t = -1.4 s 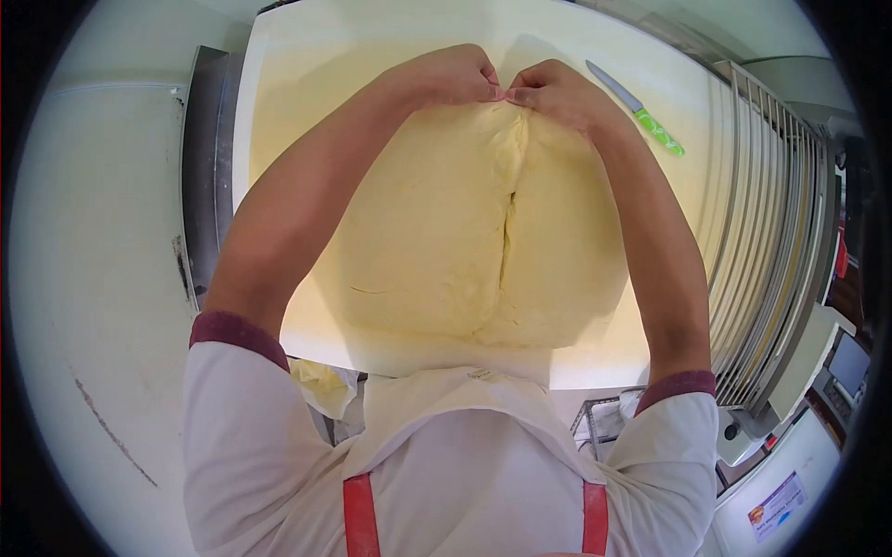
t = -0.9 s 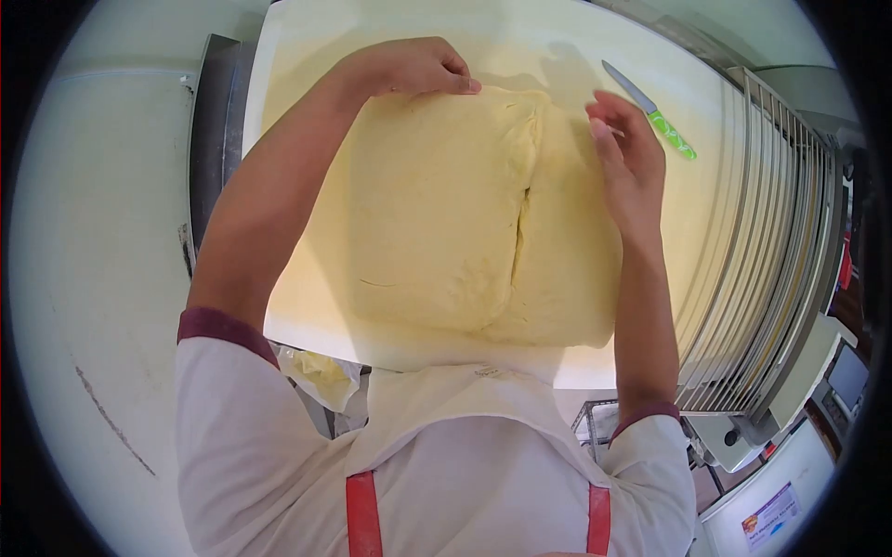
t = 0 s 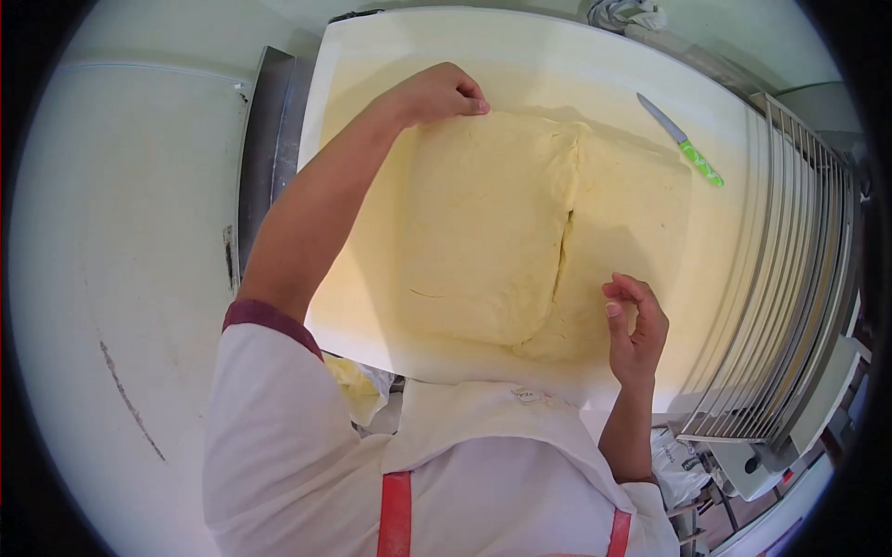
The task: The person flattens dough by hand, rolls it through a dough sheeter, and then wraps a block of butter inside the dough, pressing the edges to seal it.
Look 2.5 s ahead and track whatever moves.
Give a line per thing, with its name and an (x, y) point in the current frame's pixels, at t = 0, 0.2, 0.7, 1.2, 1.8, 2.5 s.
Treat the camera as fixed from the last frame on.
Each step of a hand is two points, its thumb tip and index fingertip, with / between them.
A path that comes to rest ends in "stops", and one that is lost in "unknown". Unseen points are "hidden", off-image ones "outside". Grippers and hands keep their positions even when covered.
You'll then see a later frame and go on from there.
folded pale yellow dough sheet: (544, 234) (544, 233) (543, 233) (549, 250) (557, 286) (551, 276)
left hand: (486, 111)/(478, 112) (465, 111)/(464, 114) (451, 103)/(443, 109) (543, 94)/(542, 94) (561, 159)/(581, 135) (546, 235)/(568, 195)
right hand: (608, 302)/(616, 278) (607, 300)/(614, 278) (600, 306)/(609, 284) (528, 318)/(577, 277) (516, 309)/(533, 280) (565, 268)/(601, 258)

